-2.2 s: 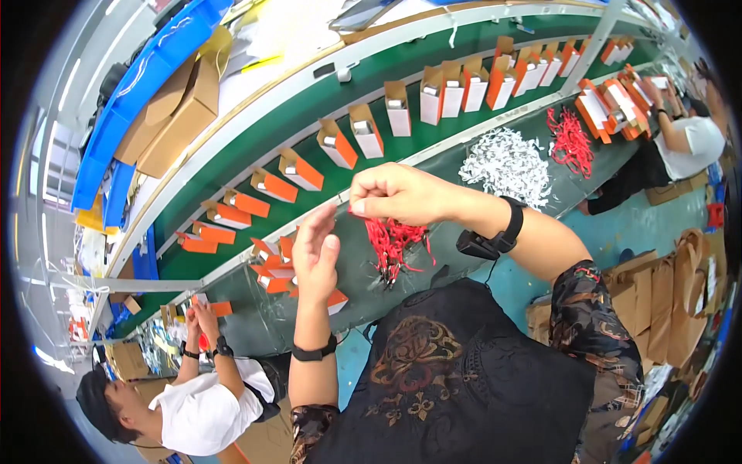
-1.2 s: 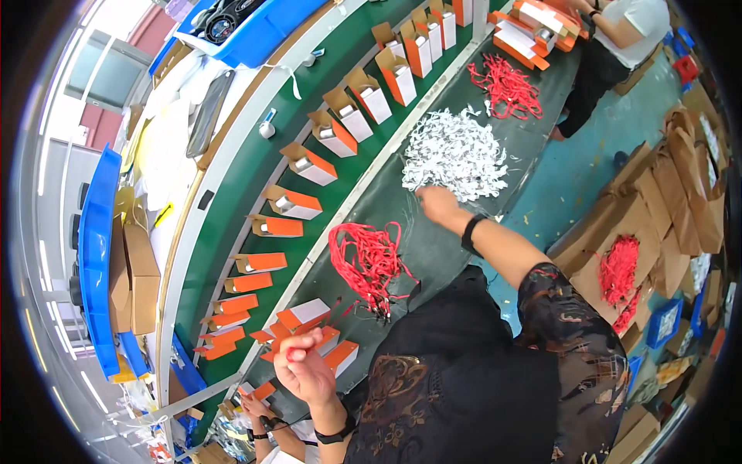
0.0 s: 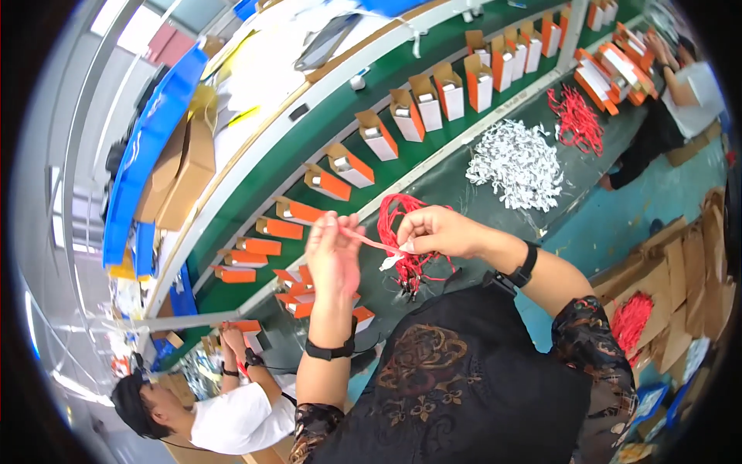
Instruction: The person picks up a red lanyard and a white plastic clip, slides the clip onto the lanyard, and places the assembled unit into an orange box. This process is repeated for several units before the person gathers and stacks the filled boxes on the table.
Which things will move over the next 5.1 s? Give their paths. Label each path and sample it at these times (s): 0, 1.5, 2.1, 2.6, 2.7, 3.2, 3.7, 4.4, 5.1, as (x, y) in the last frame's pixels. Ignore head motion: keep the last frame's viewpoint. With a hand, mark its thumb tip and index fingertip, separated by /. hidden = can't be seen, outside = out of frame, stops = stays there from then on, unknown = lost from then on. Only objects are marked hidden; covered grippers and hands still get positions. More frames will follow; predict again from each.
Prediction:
red lanyard: (371, 241) (272, 299) hidden hidden hidden hidden hidden hidden hidden
white plastic clip: (393, 259) (269, 303) hidden hidden hidden hidden hidden hidden hidden
red lanyard: hidden hidden hidden hidden hidden (404, 223) (368, 239) (355, 254) (442, 240)
left hand: (336, 221)/(338, 217) (270, 300)/(269, 292) (219, 273)/(218, 276) (190, 297)/(192, 292) (181, 295)/(184, 289) (297, 343)/(299, 337) (368, 254)/(358, 231) (369, 244)/(384, 238) (463, 240)/(467, 231)
right hand: (406, 251)/(400, 247) (273, 297)/(268, 289) (380, 247)/(367, 238) (434, 235)/(432, 226) (435, 238)/(435, 232) (410, 231)/(412, 228) (379, 234)/(376, 231) (370, 251)/(364, 237) (372, 221)/(376, 222)

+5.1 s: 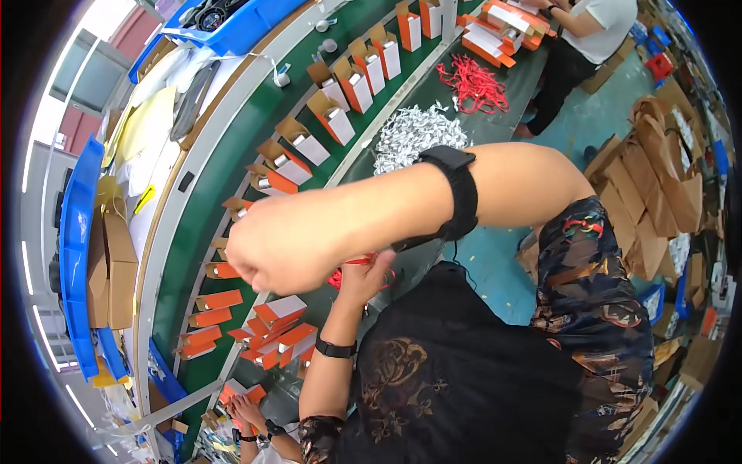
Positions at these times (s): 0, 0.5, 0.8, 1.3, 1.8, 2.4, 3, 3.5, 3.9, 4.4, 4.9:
red lanyard: (357, 261) (339, 306) (333, 293) (316, 299) (320, 310) (278, 336) (217, 371) (180, 363) hidden hidden hidden
white plastic clip: hidden (421, 189) (378, 186) (331, 287) (307, 303) (272, 339) (220, 367) hidden hidden hidden hidden
left hand: (384, 250)/(385, 239) (340, 306)/(341, 313) (326, 304)/(329, 313) (312, 304)/(311, 314) (318, 302)/(337, 298) (291, 340)/(294, 336) (219, 370)/(216, 368) (179, 362)/(183, 365) (181, 366)/(179, 367) (189, 403)/(187, 398) (263, 436)/(260, 432)
right hand: (275, 272)/(281, 270) (423, 186)/(418, 185) (382, 191)/(380, 187) (327, 301)/(323, 298) (311, 306)/(303, 297) (272, 338)/(274, 332) (269, 351)/(255, 365) (318, 281)/(312, 279) (321, 283)/(314, 279) (362, 265)/(362, 260) (344, 272)/(348, 261)

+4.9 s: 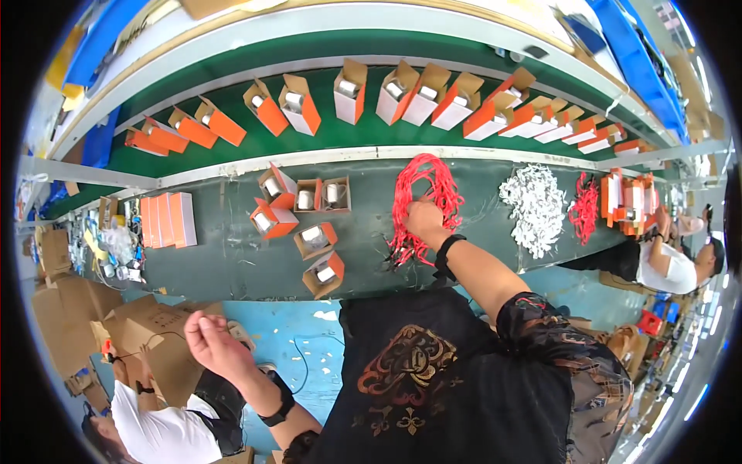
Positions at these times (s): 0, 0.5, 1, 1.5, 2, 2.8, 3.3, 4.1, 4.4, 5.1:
red lanyard: hidden hidden hidden (487, 203) (551, 235) (420, 274) (460, 255) (444, 264) (453, 279) (388, 313)
white plastic clip: hidden hidden hidden hidden hidden hidden hidden hidden (448, 297) (375, 302)
left hand: (200, 322)/(197, 314) (364, 335)/(360, 328) (429, 310)/(426, 298) (474, 212)/(469, 189) (518, 261)/(509, 257) (419, 282)/(412, 283) (459, 266)/(445, 267) (437, 258)/(432, 264) (436, 271)/(435, 284) (363, 285)/(387, 288)
right hand: (402, 217)/(412, 211) (424, 167)/(422, 166) (437, 175)/(437, 170) (509, 207)/(508, 189) (590, 226)/(589, 215) (501, 196)/(500, 195) (543, 200)/(544, 204) (457, 275)/(451, 279) (460, 280)/(456, 281) (389, 313)/(394, 311)

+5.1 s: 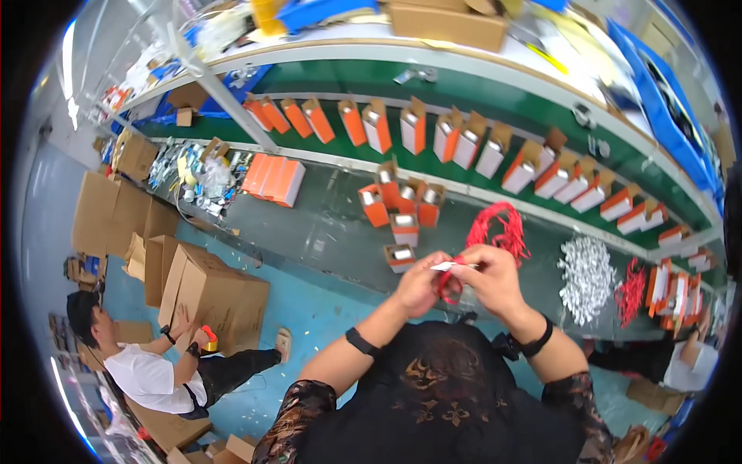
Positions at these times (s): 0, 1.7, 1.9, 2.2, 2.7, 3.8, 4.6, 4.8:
red lanyard: (449, 281) (314, 207) (272, 196) (233, 120) hidden hidden hidden hidden
white plastic clip: (443, 267) (309, 202) (268, 193) (237, 114) hidden hidden hidden hidden
open orange box: (257, 114) (257, 114) (257, 114) (257, 114) (257, 114) (243, 113) (273, 178) (307, 183)
open orange box: (275, 115) (275, 115) (275, 115) (275, 112) (275, 108) (311, 96) (319, 200) (330, 207)
left hand: (436, 256)/(453, 268) (310, 205)/(323, 206) (271, 195)/(278, 194) (236, 120)/(235, 118) (273, 106)/(275, 101) (234, 114)/(234, 109) (265, 175)/(267, 168) (300, 183)/(303, 177)
right hand: (454, 270)/(457, 270) (322, 218)/(316, 208) (278, 216)/(266, 205) (308, 210)/(303, 194) (314, 193)/(315, 184) (316, 84)/(323, 87) (330, 193)/(335, 193) (333, 202)/(340, 198)

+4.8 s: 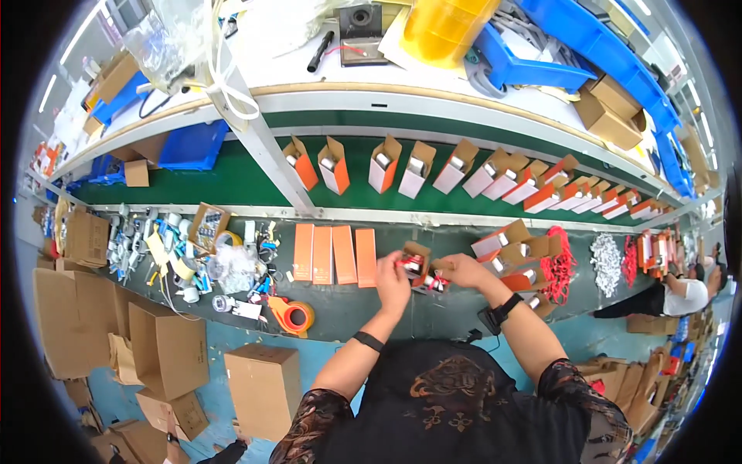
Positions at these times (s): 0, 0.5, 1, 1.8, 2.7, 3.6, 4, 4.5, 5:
bunch of four orange boxes: (358, 166) (358, 166) (347, 178) (333, 193) (334, 180) (383, 173) (465, 217) (448, 248) (461, 248)
left hand: (398, 264)/(397, 255) (276, 238)/(268, 233) (293, 186)/(285, 159) (298, 188)/(298, 179) (303, 181)/(284, 186) (335, 166)/(359, 154) (432, 185)/(458, 190) (431, 212)/(430, 234) (439, 207)/(430, 205)
right hand: (440, 274)/(438, 265) (461, 243)/(458, 211) (399, 192)/(420, 171) (361, 206)/(371, 185) (390, 158)/(381, 163) (387, 132)/(373, 144) (490, 181)/(468, 182) (470, 213)/(456, 226) (486, 258)/(487, 250)

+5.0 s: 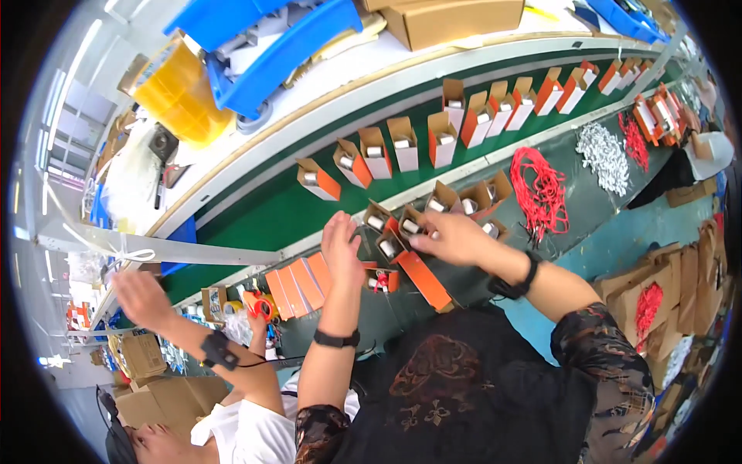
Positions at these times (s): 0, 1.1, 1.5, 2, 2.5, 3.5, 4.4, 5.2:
bunch of five orange boxes: (374, 153) (374, 153) (374, 153) (363, 167) (380, 183) (373, 183) (386, 209) (384, 203)
left hand: (342, 217)/(344, 213) (401, 311)/(394, 302) (296, 257)/(277, 253) (322, 210)/(283, 195) (337, 189)/(323, 185) (343, 199)/(328, 185) (350, 247)/(340, 233) (332, 179)/(309, 156)
right hand: (416, 243)/(426, 227) (449, 303)/(458, 269) (479, 287)/(462, 269) (445, 163)/(445, 130) (422, 170)/(424, 160) (410, 175)/(408, 160) (434, 195)/(424, 182) (514, 154)/(511, 136)

